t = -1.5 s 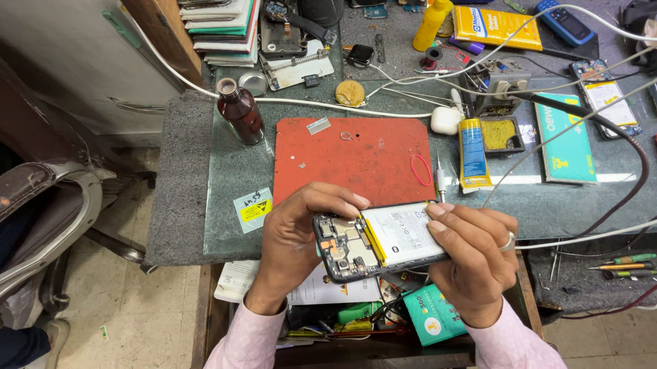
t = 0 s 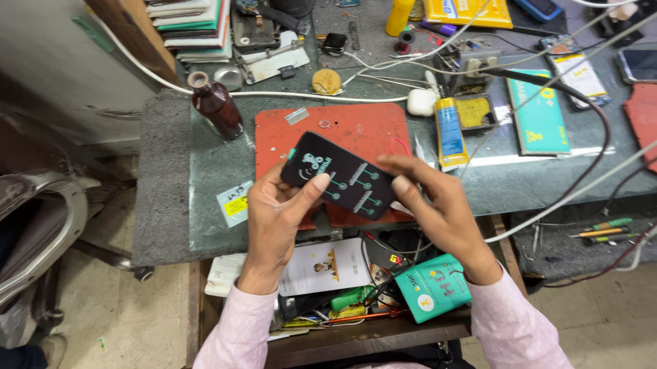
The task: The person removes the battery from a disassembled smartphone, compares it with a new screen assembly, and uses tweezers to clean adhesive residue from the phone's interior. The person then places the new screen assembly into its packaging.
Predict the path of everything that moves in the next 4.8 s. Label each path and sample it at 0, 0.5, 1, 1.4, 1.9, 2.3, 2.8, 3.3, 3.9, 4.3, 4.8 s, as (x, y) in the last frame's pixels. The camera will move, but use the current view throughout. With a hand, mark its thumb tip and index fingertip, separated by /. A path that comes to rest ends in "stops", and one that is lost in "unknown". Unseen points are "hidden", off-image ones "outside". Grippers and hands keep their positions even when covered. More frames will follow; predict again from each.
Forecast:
black smartphone with open back and printed screen film: (339, 176) (336, 167) (323, 172) (329, 172) (376, 193) (381, 192) (364, 188) (364, 180) (383, 170) (379, 173) (352, 180)
white charging cable: (565, 200) (563, 199) (563, 199) (563, 199) (563, 199) (578, 204) (581, 196) (571, 199) (556, 206) (550, 212) (549, 210)
left hand: (322, 180)/(321, 166) (318, 176)/(310, 160) (308, 166)/(302, 149) (316, 160)/(309, 138) (357, 169)/(353, 144) (363, 196)/(357, 180) (345, 191)/(341, 177) (343, 178)/(317, 136) (396, 161)/(414, 185) (371, 142)/(399, 147) (342, 189)/(331, 167)
right hand: (396, 183)/(383, 161) (460, 156)/(466, 139) (446, 165)/(456, 148) (458, 155)/(462, 145) (422, 220)/(431, 192) (426, 196)/(405, 179) (419, 192)/(394, 183) (395, 207)/(388, 188) (406, 194)/(399, 177) (406, 191)/(402, 177) (402, 186)/(387, 172)

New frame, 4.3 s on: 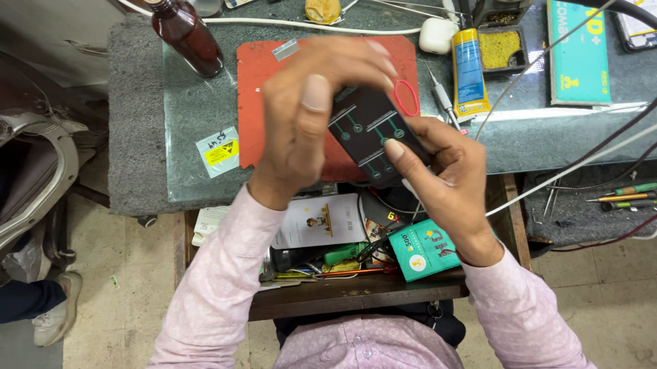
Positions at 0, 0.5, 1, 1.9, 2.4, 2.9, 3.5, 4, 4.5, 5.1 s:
black smartphone with open back and printed screen film: (361, 125) (328, 133) (331, 135) (346, 116) (333, 120) stops
white charging cable: (560, 176) (559, 174) (562, 171) (597, 161) (591, 162) (580, 167) (589, 168) (591, 169) (583, 168) (582, 168)
left hand: (327, 79)/(375, 91) (315, 144)/(301, 116) (314, 159)/(307, 122) (323, 100)/(319, 85) (316, 104)/(308, 95) (314, 102)/(307, 91) (317, 96)/(314, 88) stops
right hand: (391, 148)/(388, 131) (387, 142)/(369, 125) (378, 143)/(358, 124) (382, 125)/(384, 101) (337, 113)/(332, 95) (335, 107)/(331, 95) (343, 106)/(338, 92) stops

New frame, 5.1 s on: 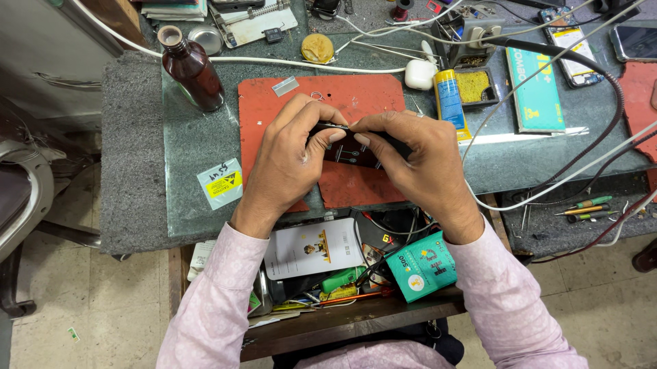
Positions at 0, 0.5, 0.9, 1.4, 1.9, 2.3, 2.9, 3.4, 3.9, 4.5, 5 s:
white charging cable: (554, 186) (560, 188) (560, 188) (560, 188) (573, 187) (574, 190) (608, 193) (627, 196) (634, 171) (615, 175) (567, 180)
right hand: (365, 138)/(359, 126) (365, 137)/(360, 123) (365, 137)/(360, 123) (368, 136)/(365, 123) (368, 137)/(364, 124) (370, 138)/(365, 125) (380, 134)/(378, 122) (386, 140)/(383, 126) (381, 132)/(377, 120) (380, 131)/(377, 120) (369, 133)/(364, 119)

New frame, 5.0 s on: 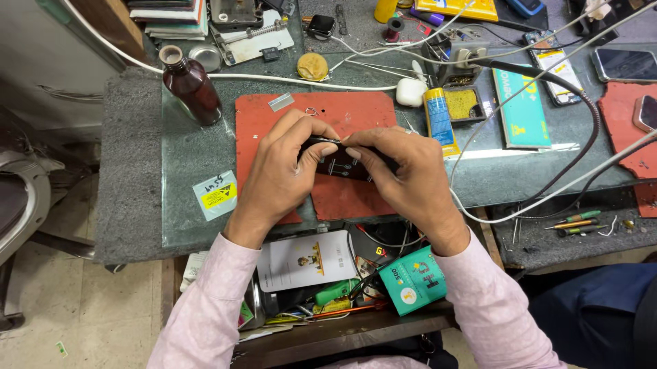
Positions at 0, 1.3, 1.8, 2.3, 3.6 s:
black smartphone with open back and printed screen film: (344, 160) (356, 144) (340, 113) (340, 115) (326, 156)
white charging cable: (544, 199) (559, 195) (530, 185) (523, 183) (503, 198)
left hand: (331, 144)/(330, 135) (295, 116)/(305, 97) (335, 145)/(342, 137) (332, 147)/(338, 134) (298, 133)/(304, 136)
right hand: (355, 153)/(350, 139) (376, 150)/(377, 135) (383, 151)/(366, 133) (378, 153)/(365, 134) (361, 184)/(355, 172)

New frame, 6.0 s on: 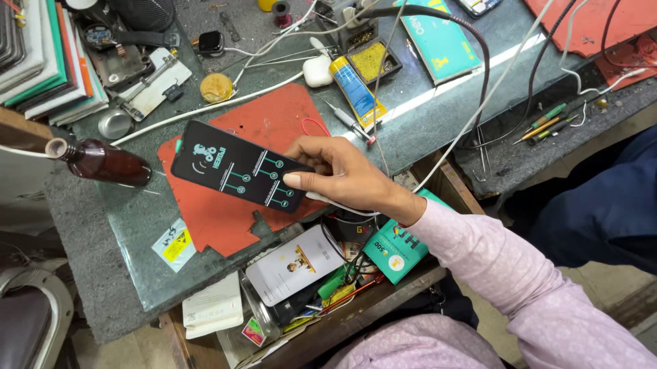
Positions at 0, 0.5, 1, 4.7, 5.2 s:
black smartphone with open back and printed screen film: (242, 167) (243, 167) (254, 129) hidden hidden
white charging cable: (457, 141) (458, 131) (447, 122) (497, 83) (496, 90)
right hand: (290, 182)/(284, 175) (290, 181)/(286, 176) (302, 153)/(296, 149) (294, 173)/(291, 162) (294, 174)/(290, 162)

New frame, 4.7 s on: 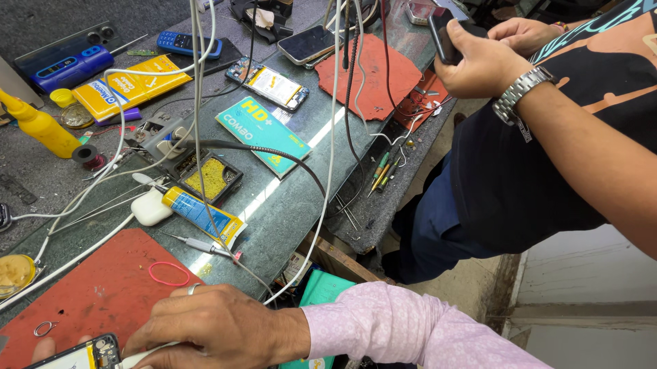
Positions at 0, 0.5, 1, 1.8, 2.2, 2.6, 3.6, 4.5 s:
white charging cable: (320, 220) (323, 225) (323, 228) (334, 226) outside stops
right hand: outside/(146, 354) (154, 366)/(144, 354) (159, 360)/(128, 353) (343, 302)/(329, 285) (226, 344)/(219, 327) outside outside outside

